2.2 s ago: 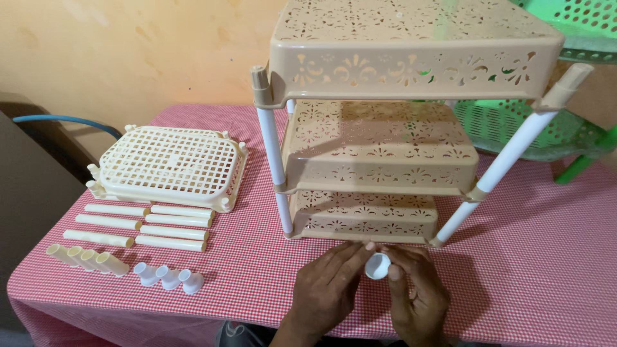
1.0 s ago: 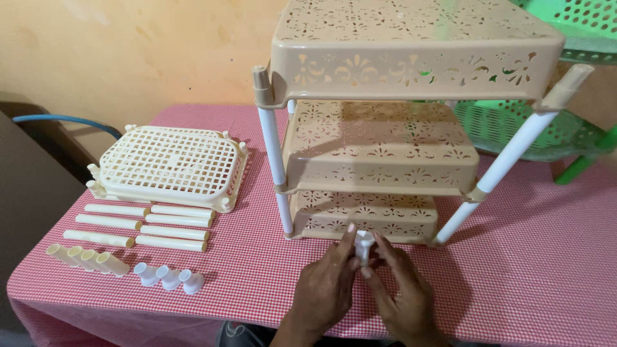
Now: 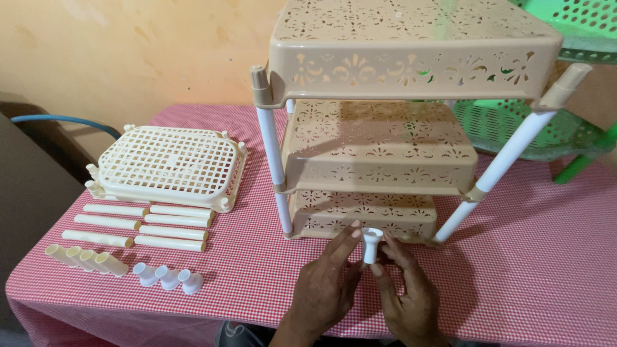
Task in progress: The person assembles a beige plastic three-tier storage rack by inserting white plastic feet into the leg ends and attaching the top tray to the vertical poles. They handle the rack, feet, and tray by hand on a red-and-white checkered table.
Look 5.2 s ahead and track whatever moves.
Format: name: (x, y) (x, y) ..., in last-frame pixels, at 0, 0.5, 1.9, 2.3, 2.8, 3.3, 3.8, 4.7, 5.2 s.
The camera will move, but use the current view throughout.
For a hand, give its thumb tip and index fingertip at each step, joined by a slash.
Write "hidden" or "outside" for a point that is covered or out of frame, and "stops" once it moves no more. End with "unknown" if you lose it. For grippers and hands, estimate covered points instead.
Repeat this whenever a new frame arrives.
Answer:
white plastic foot: (371, 244) (374, 243) (368, 253) (369, 255) (365, 251) (317, 260) (213, 294) (192, 291) (199, 287)
left hand: (365, 265)/(355, 233) (370, 267)/(356, 234) (362, 262)/(357, 239) (369, 264)/(359, 245) (363, 260)/(357, 247) (314, 274)/(305, 261) (202, 311)/(189, 294) (185, 328)/(173, 308) (192, 329)/(180, 308)
right hand: (375, 269)/(386, 239) (382, 267)/(386, 246) (372, 271)/(375, 252) (374, 270)/(376, 249) (370, 271)/(376, 244) (322, 283)/(325, 250) (220, 320)/(216, 280) (199, 311)/(200, 276) (199, 309)/(203, 269)

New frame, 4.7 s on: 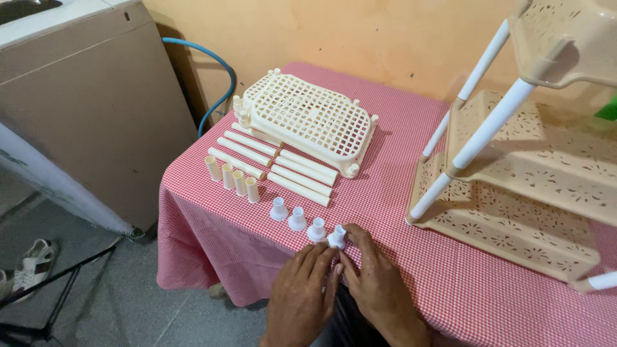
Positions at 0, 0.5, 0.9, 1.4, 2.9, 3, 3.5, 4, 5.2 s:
beige rack with white poles: (535, 175) (535, 175) (535, 175) (535, 175) (545, 179) (544, 182) (547, 182) (545, 183) (532, 172)
beige perforated tray: (574, 40) (574, 40) (574, 40) (574, 40) (571, 74) (576, 78) (586, 79) (578, 71) (564, 54)
left hand: (339, 268)/(332, 246) (338, 271)/(332, 248) (357, 268)/(348, 235) (472, 265)/(470, 215) (572, 69)/(568, 46) (573, 72)/(568, 45) (567, 66)/(549, 44) (582, 67)/(552, 40) outside
right hand: (339, 257)/(347, 226) (341, 256)/(352, 221) (364, 254)/(388, 211) (495, 251)/(568, 203) outside outside outside outside outside

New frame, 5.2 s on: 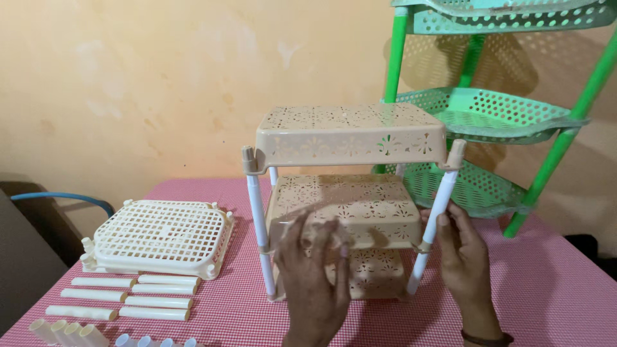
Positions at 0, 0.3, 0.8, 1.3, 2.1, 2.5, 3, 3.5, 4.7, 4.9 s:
beige rack with white poles: (345, 222) (350, 224) (349, 227) (357, 225) (367, 248) (364, 246) (364, 244) (363, 245) (334, 228) (333, 228)
beige perforated tray: (351, 132) (357, 131) (362, 140) (366, 141) (372, 144) (371, 144) (369, 143) (369, 143) (341, 141) (336, 142)
left hand: (346, 252)/(331, 222) (360, 249)/(349, 218) (320, 230)/(320, 209) (380, 261)/(333, 205) (312, 202)/(306, 181) (309, 199)/(305, 185) (308, 198)/(302, 180) (310, 218)/(287, 188) (372, 272)/(329, 229) (361, 266)/(338, 236)
right hand: (442, 216)/(432, 201) (433, 235)/(430, 219) (376, 284)/(379, 245) (480, 198)/(501, 178) (450, 203)/(445, 177) (446, 201)/(441, 185) (452, 193)/(442, 167) (453, 209)/(453, 174) (396, 240)/(387, 208) (399, 226)/(398, 198)

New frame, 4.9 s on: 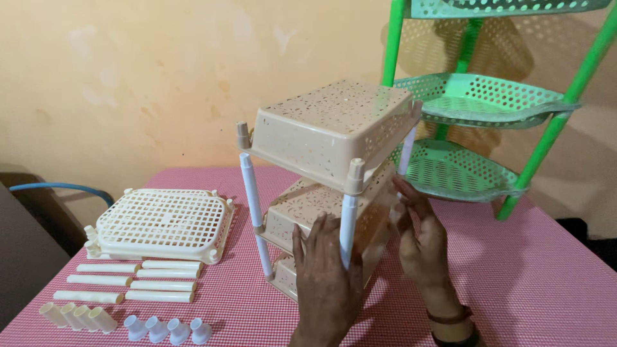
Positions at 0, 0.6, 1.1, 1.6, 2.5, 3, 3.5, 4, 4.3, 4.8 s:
beige rack with white poles: (333, 210) (348, 207) (339, 206) (318, 203) (319, 199) (324, 200) (328, 200) (328, 200) (327, 204) (329, 216)
beige perforated tray: (335, 123) (351, 119) (351, 119) (348, 118) (346, 119) (346, 119) (345, 119) (348, 119) (349, 120) (355, 101)
left hand: (360, 248)/(337, 218) (290, 229)/(291, 198) (274, 196)/(239, 161) (248, 152)/(259, 141) (244, 152)/(259, 146) (244, 151)/(258, 144) (244, 152)/(259, 140) (246, 152)/(262, 143) (248, 152)/(260, 143) (261, 137)/(258, 121)
right hand: (399, 208)/(398, 180) (439, 178)/(453, 153) (462, 167)/(457, 153) (456, 163)/(451, 145) (454, 164)/(452, 145) (452, 163)/(456, 154) (456, 171)/(437, 165) (454, 163)/(444, 167) (470, 165)/(445, 153) (459, 123)/(445, 105)

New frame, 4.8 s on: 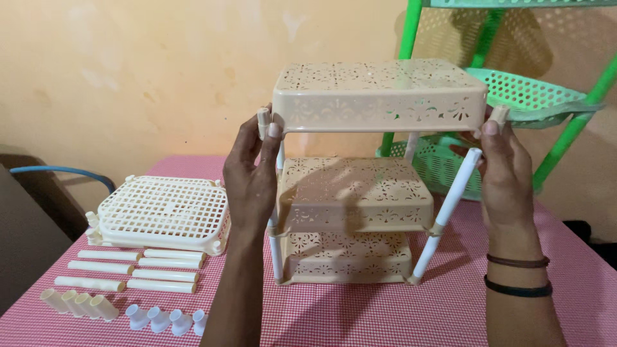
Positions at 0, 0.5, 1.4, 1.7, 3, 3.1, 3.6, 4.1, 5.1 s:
beige perforated tray: (378, 93) (422, 73) (410, 229) (410, 224) (411, 219) (411, 221) (440, 234) (412, 262) (406, 248)
left hand: (275, 129)/(270, 112) (255, 141)/(244, 107) (352, 319)/(255, 248) (375, 312)/(264, 257) (388, 312)/(315, 248) (381, 308)/(308, 254) (360, 290)/(277, 287) (365, 297)/(260, 300) (354, 318)/(222, 298)
right hand: (491, 120)/(471, 100) (588, 140)/(567, 89) (445, 308)/(570, 241) (421, 304)/(557, 237) (416, 307)/(491, 240) (429, 294)/(514, 232) (458, 287)/(590, 249) (457, 284)/(587, 253) (453, 313)/(600, 306)

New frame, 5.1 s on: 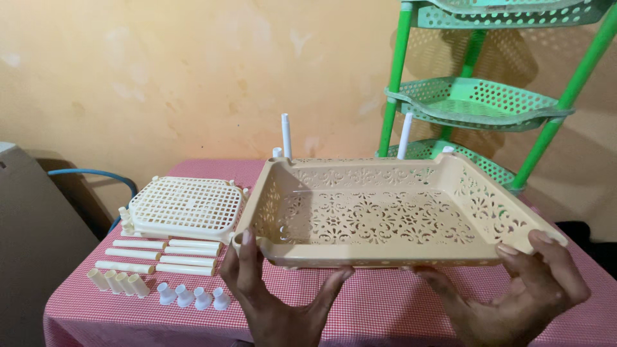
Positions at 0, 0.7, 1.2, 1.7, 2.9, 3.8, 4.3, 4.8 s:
beige perforated tray: (381, 214) (378, 210) (371, 210) (355, 199) (383, 192) (384, 195) (405, 174) (412, 176)
left hand: (344, 272)/(246, 241) (354, 263)/(253, 228) (345, 267)/(237, 244) (318, 263)/(231, 270) (334, 273)/(283, 182) (334, 274)/(306, 202) (341, 252)/(339, 211) (429, 269)/(396, 229)
right hand: (419, 266)/(517, 250) (420, 258)/(515, 235) (423, 267)/(509, 248) (514, 243)/(536, 223) (485, 214)/(511, 169) (431, 220)/(515, 176) (504, 231)/(551, 180) (516, 245)/(562, 202)

